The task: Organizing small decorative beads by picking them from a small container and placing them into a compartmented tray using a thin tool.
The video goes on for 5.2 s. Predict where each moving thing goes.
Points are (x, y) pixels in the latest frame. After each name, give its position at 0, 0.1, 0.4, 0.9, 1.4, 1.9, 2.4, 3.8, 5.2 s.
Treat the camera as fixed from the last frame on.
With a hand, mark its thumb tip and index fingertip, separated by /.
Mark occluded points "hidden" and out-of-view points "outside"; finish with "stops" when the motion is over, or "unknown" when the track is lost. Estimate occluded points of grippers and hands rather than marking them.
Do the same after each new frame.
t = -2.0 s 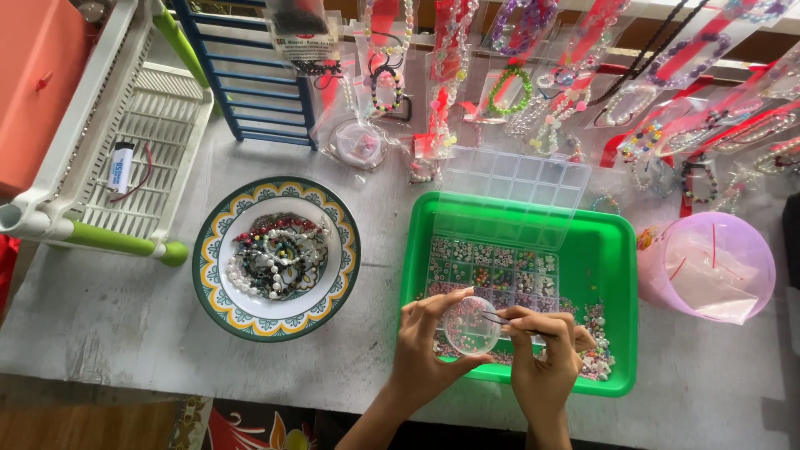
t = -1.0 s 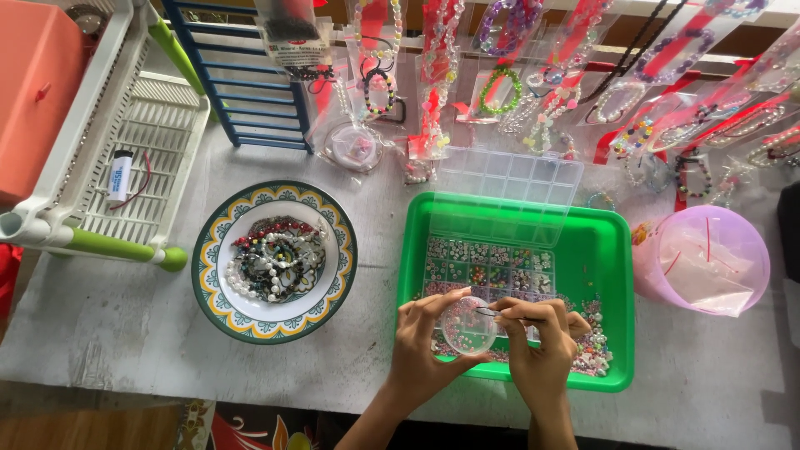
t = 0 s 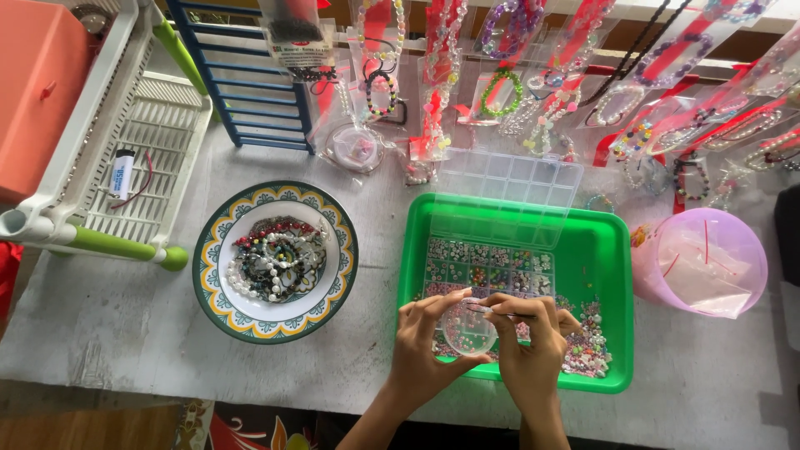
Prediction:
thin metal tweezers: (498, 309) (497, 308) (495, 307) (533, 305) (499, 309) (494, 307) (494, 308) (494, 320) (550, 309)
right hand: (496, 311)/(497, 311) (492, 307)/(493, 306) (490, 306)/(490, 306) (525, 303)/(530, 308) (499, 307)/(498, 311) (489, 307)/(490, 305) (487, 307)/(493, 309) (491, 320)/(495, 319) (538, 306)/(544, 310)

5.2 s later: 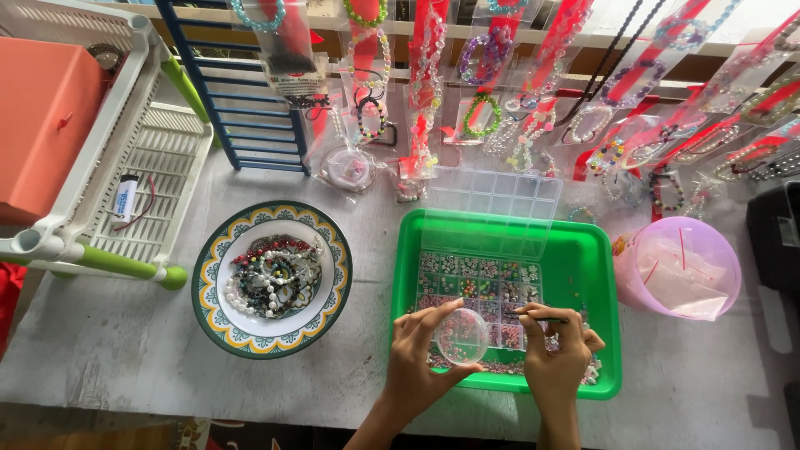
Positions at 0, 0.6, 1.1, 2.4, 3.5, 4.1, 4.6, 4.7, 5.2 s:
thin metal tweezers: (535, 316) (532, 312) (532, 311) (476, 322) (514, 309) (474, 335) (494, 329) (517, 313) (480, 336)
right hand: (525, 314)/(529, 318) (522, 311)/(526, 315) (520, 311)/(524, 314) (472, 321)/(472, 323) (505, 312)/(508, 309) (466, 336)/(466, 335) (493, 324)/(492, 331) (513, 314)/(515, 320) (476, 332)/(477, 336)

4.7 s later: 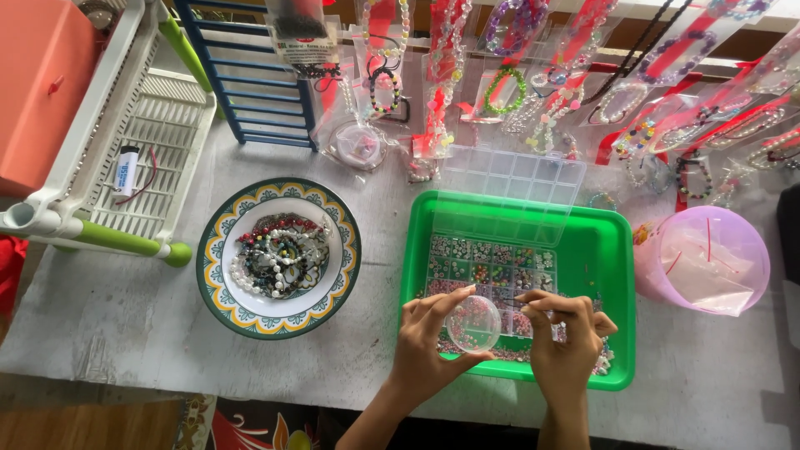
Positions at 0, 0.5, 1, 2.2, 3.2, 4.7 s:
thin metal tweezers: (535, 302) (496, 325) (486, 326) (544, 300) (531, 317) (512, 319)
right hand: (531, 303)/(533, 310) (491, 321)/(493, 325) (478, 322)/(476, 324) (531, 297)/(538, 301) (535, 318)/(542, 323) (509, 316)/(512, 320)

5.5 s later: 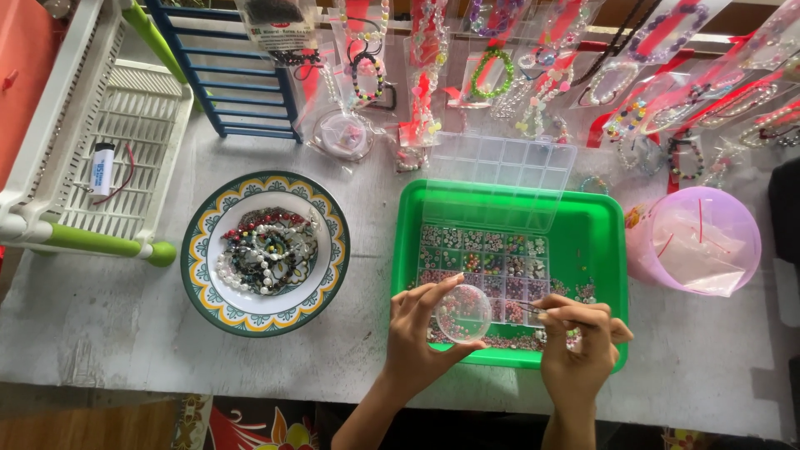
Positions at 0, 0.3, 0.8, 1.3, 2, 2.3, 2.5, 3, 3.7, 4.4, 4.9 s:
thin metal tweezers: (548, 311) (557, 311) (510, 309) (501, 304) (501, 303) (506, 307) (552, 310) (572, 314) (486, 292) (562, 307) (492, 302)
right hand: (550, 308)/(553, 318) (552, 313)/(558, 315) (509, 308)/(515, 311) (499, 300)/(499, 305) (499, 302)/(500, 304) (508, 304)/(508, 310) (551, 303)/(551, 314) (565, 312)/(571, 318) (483, 292)/(479, 296) (561, 312)/(569, 312) (489, 303)/(488, 303)

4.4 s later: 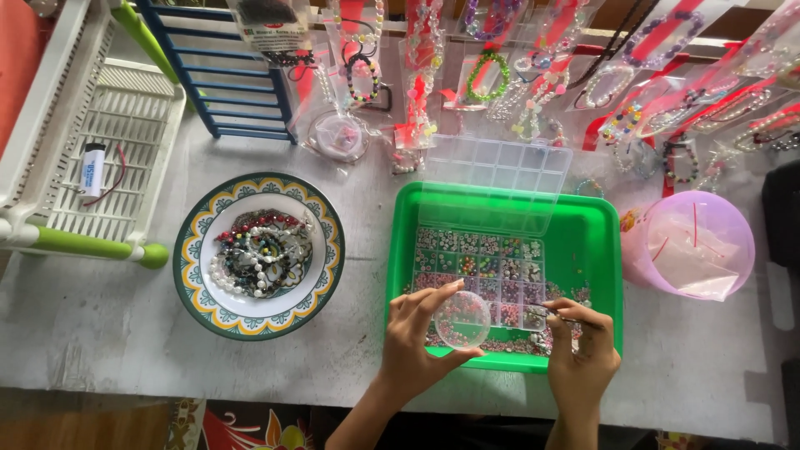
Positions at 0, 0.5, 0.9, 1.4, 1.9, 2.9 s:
thin metal tweezers: (558, 312) (487, 308) (487, 311) (499, 315) (561, 323) (474, 330)
right hand: (557, 318)/(565, 318) (485, 309)/(484, 310) (487, 313)/(486, 313) (499, 314)/(500, 318) (556, 323)/(563, 324) (475, 328)/(473, 332)

